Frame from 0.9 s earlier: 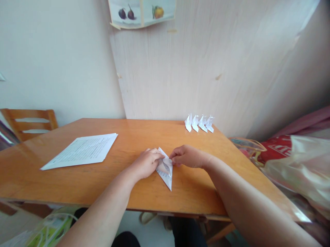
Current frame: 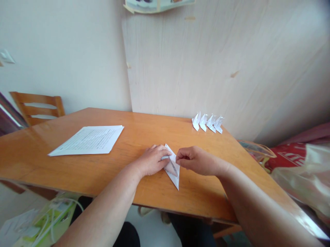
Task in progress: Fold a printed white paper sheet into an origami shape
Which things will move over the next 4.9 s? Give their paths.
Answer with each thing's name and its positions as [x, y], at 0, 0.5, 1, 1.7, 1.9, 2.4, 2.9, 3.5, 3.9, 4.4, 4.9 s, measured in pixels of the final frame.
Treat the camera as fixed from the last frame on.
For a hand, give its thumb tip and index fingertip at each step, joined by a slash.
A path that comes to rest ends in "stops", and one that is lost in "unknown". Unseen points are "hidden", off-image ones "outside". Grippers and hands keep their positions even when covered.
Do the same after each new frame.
left hand: [170, 160]/[174, 157] [168, 158]/[174, 157] [169, 157]/[174, 158] [170, 157]/[174, 158] [170, 157]/[174, 158] [170, 157]/[174, 157] [168, 158]/[174, 157] [170, 166]/[174, 158] [172, 167]/[174, 157] [174, 169]/[173, 159] [175, 171]/[174, 159]
right hand: [181, 163]/[180, 166] [183, 176]/[181, 172] [181, 177]/[181, 175] [183, 175]/[183, 177] [184, 176]/[184, 178] [185, 177]/[185, 173] [180, 182]/[178, 179] [181, 187]/[176, 180] [186, 185]/[180, 175] [184, 187]/[179, 184] [186, 180]/[182, 179]

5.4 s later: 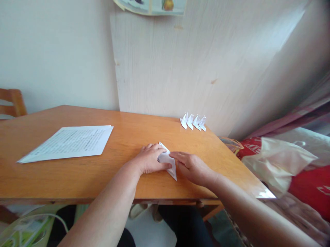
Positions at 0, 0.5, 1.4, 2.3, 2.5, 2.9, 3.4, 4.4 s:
left hand: [171, 166]/[169, 154] [169, 161]/[169, 154] [163, 159]/[164, 156] [157, 161]/[164, 160] [159, 172]/[166, 173] [161, 173]/[166, 177] [161, 177]/[167, 178] [167, 178]/[172, 177]

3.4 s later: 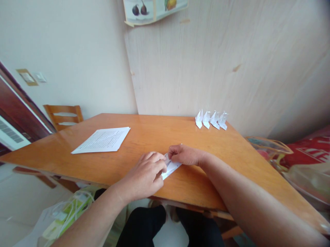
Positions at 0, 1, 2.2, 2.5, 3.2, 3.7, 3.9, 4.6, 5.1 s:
left hand: [159, 175]/[165, 177] [166, 178]/[171, 177] [158, 181]/[160, 183] [158, 178]/[159, 183] [157, 178]/[159, 184] [158, 175]/[160, 184] [157, 178]/[160, 181] [159, 169]/[162, 169] [161, 170]/[163, 171]
right hand: [174, 162]/[169, 161] [177, 162]/[173, 162] [173, 174]/[175, 165] [173, 174]/[175, 165] [174, 169]/[175, 165] [174, 169]/[175, 165] [175, 168]/[175, 165] [177, 165]/[173, 162] [176, 167]/[169, 166]

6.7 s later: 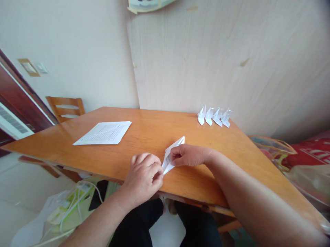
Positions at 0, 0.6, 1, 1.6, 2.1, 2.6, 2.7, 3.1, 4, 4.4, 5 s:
left hand: [158, 174]/[161, 177] [157, 175]/[161, 178] [155, 177]/[160, 179] [154, 178]/[162, 179] [158, 179]/[164, 179] [159, 180]/[163, 181] [158, 179]/[162, 180] [161, 169]/[159, 164] [162, 172]/[168, 161] [163, 172]/[170, 165] [162, 175]/[168, 168]
right hand: [177, 164]/[176, 166] [175, 166]/[177, 166] [172, 168]/[176, 166] [168, 171]/[173, 165] [169, 172]/[174, 166] [182, 161]/[179, 164] [183, 161]/[180, 163] [182, 160]/[180, 164] [173, 146]/[173, 147] [175, 151]/[174, 152] [166, 157]/[172, 152]

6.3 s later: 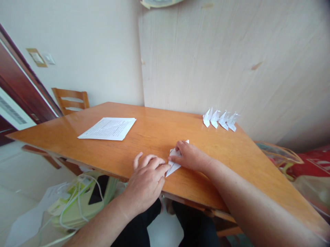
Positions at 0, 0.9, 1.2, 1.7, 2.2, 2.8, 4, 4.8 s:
partly folded white origami paper: [176, 158] [176, 159] [177, 159] [177, 158] [176, 158] [175, 158] [179, 142] [178, 141]
left hand: [161, 174]/[172, 170] [161, 175]/[171, 171] [161, 176]/[171, 173] [162, 175]/[171, 174] [163, 175]/[168, 175] [167, 151]/[169, 152] [175, 137]/[177, 141] [176, 141]/[181, 140]
right hand: [171, 157]/[177, 152] [171, 157]/[177, 152] [171, 158]/[177, 152] [170, 158]/[177, 152] [169, 161]/[177, 152] [168, 167]/[176, 153] [190, 140]/[187, 141] [182, 143]/[179, 144]

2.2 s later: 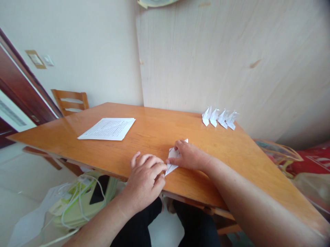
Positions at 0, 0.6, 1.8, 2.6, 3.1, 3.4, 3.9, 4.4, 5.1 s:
partly folded white origami paper: [175, 157] [174, 157] [178, 141] stops
left hand: [162, 174]/[167, 174] [166, 151]/[169, 151] [174, 136]/[176, 140] [175, 140]/[180, 139] [175, 143]/[180, 139] [174, 140]/[180, 139] [174, 143]/[180, 139] [176, 147]/[181, 139] [175, 149]/[180, 138]
right hand: [168, 161]/[176, 152] [168, 166]/[175, 152] [189, 139]/[186, 140] [181, 143]/[179, 144] [179, 148]/[178, 142] stops

